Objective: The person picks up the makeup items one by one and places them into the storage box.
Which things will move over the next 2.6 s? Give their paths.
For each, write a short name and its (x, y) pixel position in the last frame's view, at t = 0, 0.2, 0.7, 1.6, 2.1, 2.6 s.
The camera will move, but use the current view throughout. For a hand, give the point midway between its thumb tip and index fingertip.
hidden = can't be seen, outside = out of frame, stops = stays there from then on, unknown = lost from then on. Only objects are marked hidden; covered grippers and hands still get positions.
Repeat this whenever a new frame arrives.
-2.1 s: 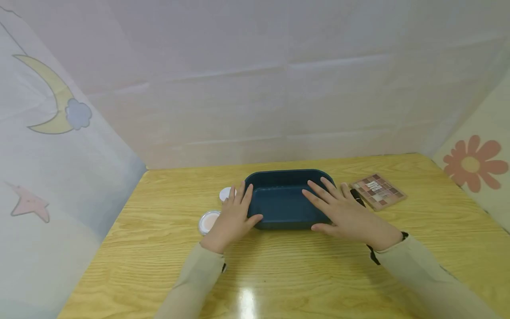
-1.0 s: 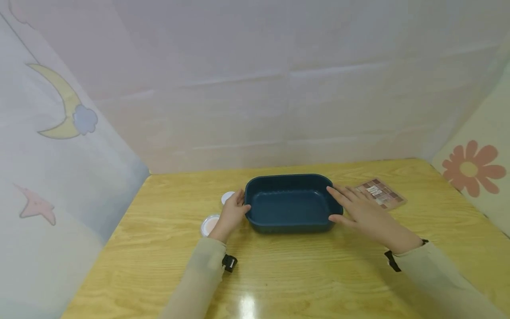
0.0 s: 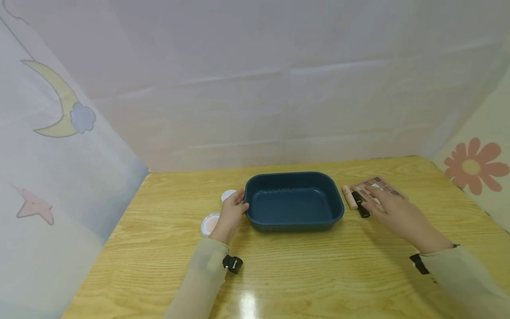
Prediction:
right hand: (369, 196) (372, 195) (385, 191) (399, 192) stops

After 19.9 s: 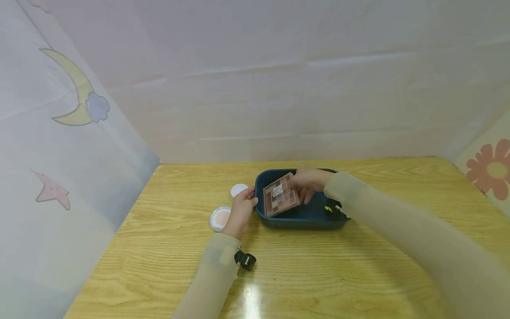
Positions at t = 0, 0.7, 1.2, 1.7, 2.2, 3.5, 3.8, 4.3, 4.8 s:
eyeshadow palette: (281, 195) (283, 202) stops
right hand: (294, 190) (302, 205) (304, 210) (306, 198) (318, 187) (350, 178) (357, 176) (372, 176) (380, 179)

